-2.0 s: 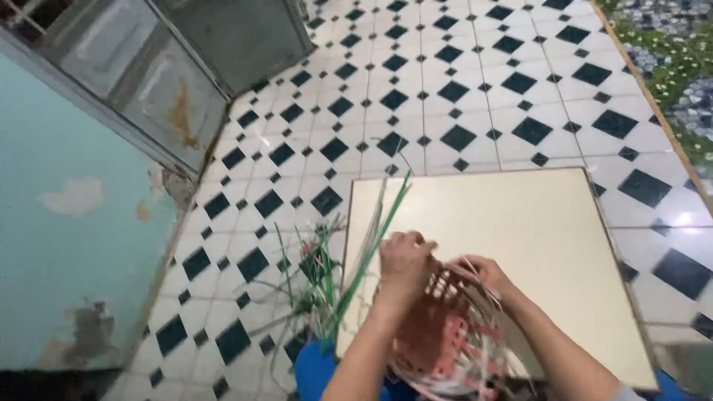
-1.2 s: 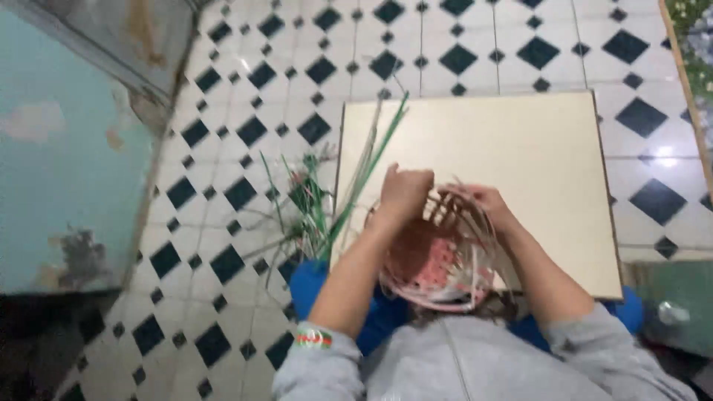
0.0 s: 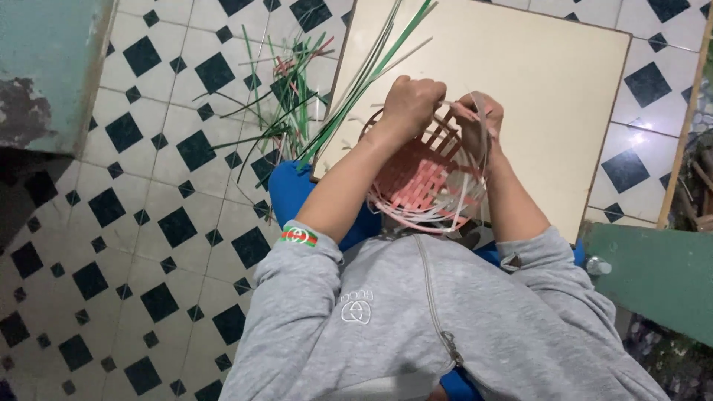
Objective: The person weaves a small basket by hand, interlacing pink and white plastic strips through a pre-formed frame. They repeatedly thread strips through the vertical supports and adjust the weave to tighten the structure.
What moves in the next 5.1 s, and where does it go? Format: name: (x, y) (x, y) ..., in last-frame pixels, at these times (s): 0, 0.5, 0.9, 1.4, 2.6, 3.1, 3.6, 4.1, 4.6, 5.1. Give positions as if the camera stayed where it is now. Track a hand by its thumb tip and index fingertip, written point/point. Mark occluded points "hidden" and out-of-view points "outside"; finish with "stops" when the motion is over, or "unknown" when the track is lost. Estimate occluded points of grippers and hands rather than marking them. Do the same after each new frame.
left hand: (439, 99)/(437, 102) (417, 97)/(429, 102) (423, 97)/(433, 97) (442, 233)/(442, 204) (464, 211)/(441, 180) (446, 215)/(441, 180) (444, 213)/(440, 179) (443, 212)/(441, 181) (442, 206)/(439, 173) (461, 191)/(442, 158)
right hand: (449, 110)/(448, 105) (488, 114)/(488, 96) (477, 128)/(481, 104) (473, 116)/(470, 113) (474, 111)/(479, 84) (469, 109)/(468, 110) (468, 125)/(471, 129) (488, 143)/(488, 142) (489, 148)/(493, 148) (477, 129)/(481, 126)

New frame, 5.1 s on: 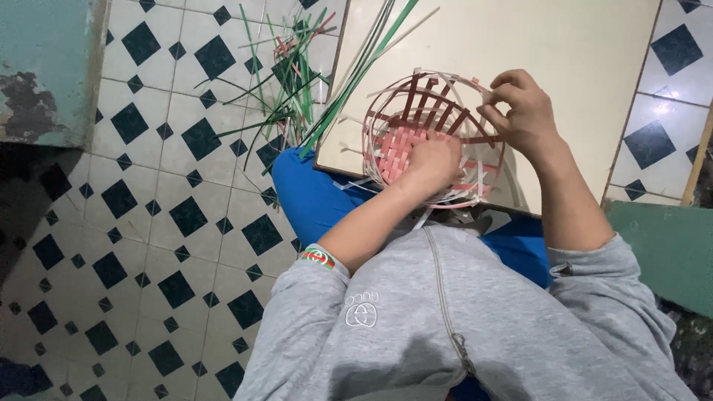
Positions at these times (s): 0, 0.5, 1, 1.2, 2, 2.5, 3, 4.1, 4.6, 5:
left hand: (467, 173)/(447, 139) (460, 182)/(445, 156) (457, 187)/(447, 159) (450, 195)/(446, 156) (450, 200)/(455, 147) (452, 195)/(448, 164) (454, 195)/(452, 162) (450, 197)/(439, 178) (452, 196)/(441, 168) (448, 195)/(444, 165)
right hand: (483, 106)/(488, 103) (475, 97)/(478, 101) (470, 79)/(471, 94) (448, 125)/(449, 126) (480, 100)/(474, 99) (458, 100)/(451, 91) (472, 102)/(472, 105) (455, 110)/(455, 115) (452, 123)/(444, 97) (453, 130)/(455, 93)

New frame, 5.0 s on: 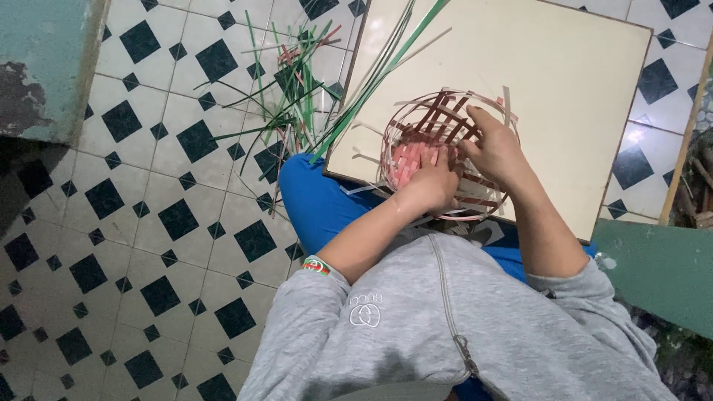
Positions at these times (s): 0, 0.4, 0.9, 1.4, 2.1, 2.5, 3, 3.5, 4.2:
pink and white woven basket: (446, 156) (443, 156) (440, 155) (450, 153) (454, 155) (466, 151) (472, 156) (469, 161) (465, 163)
left hand: (455, 205)/(450, 175) (457, 206)/(459, 170) (453, 202)/(453, 165) (459, 155)/(457, 151) (433, 88)/(442, 101) (467, 109)/(459, 73) (468, 109)/(468, 105) (464, 108)/(459, 102) (458, 90)/(453, 103)
right hand: (467, 142)/(469, 107) (558, 118)/(558, 106) (480, 81)/(465, 99) (563, 106)/(546, 101) (495, 180)/(511, 157) (524, 164)/(536, 143) (523, 170)/(534, 147) (523, 173)/(535, 148) (522, 173)/(539, 150)

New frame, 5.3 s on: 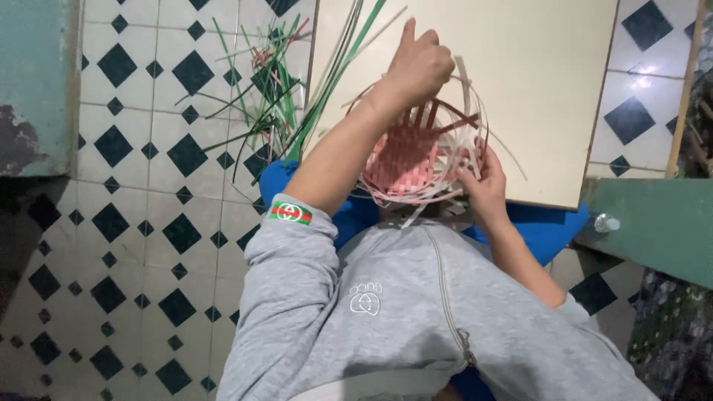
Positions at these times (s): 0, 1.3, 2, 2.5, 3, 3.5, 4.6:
pink and white woven basket: (418, 150) (404, 148) (409, 151) (407, 144) (406, 135) (400, 126) (441, 120)
left hand: (436, 63)/(428, 82) (410, 57)/(423, 65) (408, 79)/(433, 80) (407, 67)/(405, 51) (413, 74)/(406, 77) (306, 122)/(303, 105) (463, 194)/(467, 150)
right hand: (460, 167)/(474, 138) (460, 150)/(470, 127) (459, 153)/(467, 132) (474, 155)/(478, 125) (443, 172)/(468, 135) (494, 157)/(499, 144) (537, 131)/(541, 116)

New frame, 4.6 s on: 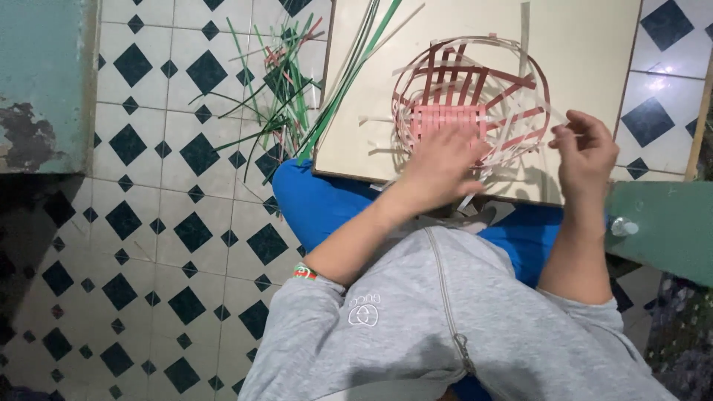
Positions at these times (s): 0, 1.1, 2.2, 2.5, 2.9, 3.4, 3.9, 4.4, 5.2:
pink and white woven basket: (462, 116) (452, 130) (458, 138) (462, 136) (454, 128) (450, 130) (455, 119) (449, 117) (443, 126)
left hand: (485, 191)/(490, 147) (471, 189)/(455, 170) (458, 184)/(460, 167) (454, 183)/(449, 184) (481, 178)/(464, 151) (386, 117)/(366, 91) (404, 121)/(384, 84) (479, 211)/(483, 164) (459, 224)/(473, 175)
right hand: (563, 127)/(566, 113) (569, 122)/(576, 114) (444, 107)/(448, 114) (449, 111)/(453, 110) (516, 121)/(514, 106) (528, 162)/(551, 131) (514, 153)/(538, 115) (477, 61)/(472, 49) (459, 61)/(446, 51)

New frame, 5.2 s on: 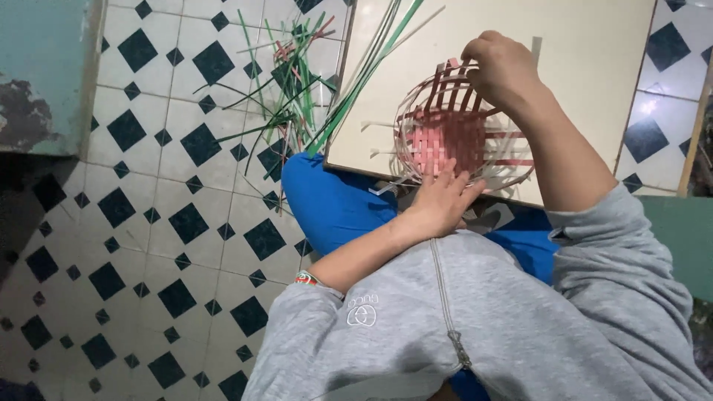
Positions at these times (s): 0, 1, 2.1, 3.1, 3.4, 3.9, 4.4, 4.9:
pink and white woven basket: (459, 131) (470, 132) (483, 122) (474, 131) (478, 133) (474, 137) (480, 146) (478, 140)
thin pale plastic strip: hidden (551, 142) (602, 99) (562, 77) stops
left hand: (467, 229)/(484, 181) (417, 162)/(390, 125) (477, 189)/(471, 169) (467, 178)/(483, 160) (466, 174)/(483, 158) (479, 173)/(484, 155) (456, 108)/(464, 86) (425, 107)/(425, 81)
right hand: (477, 70)/(465, 59) (541, 153)/(548, 148) (632, 117)/(620, 112) (548, 127)/(555, 115) (563, 153)/(555, 138) (537, 161)/(530, 157) (522, 153)/(528, 134) (499, 132)/(501, 124)

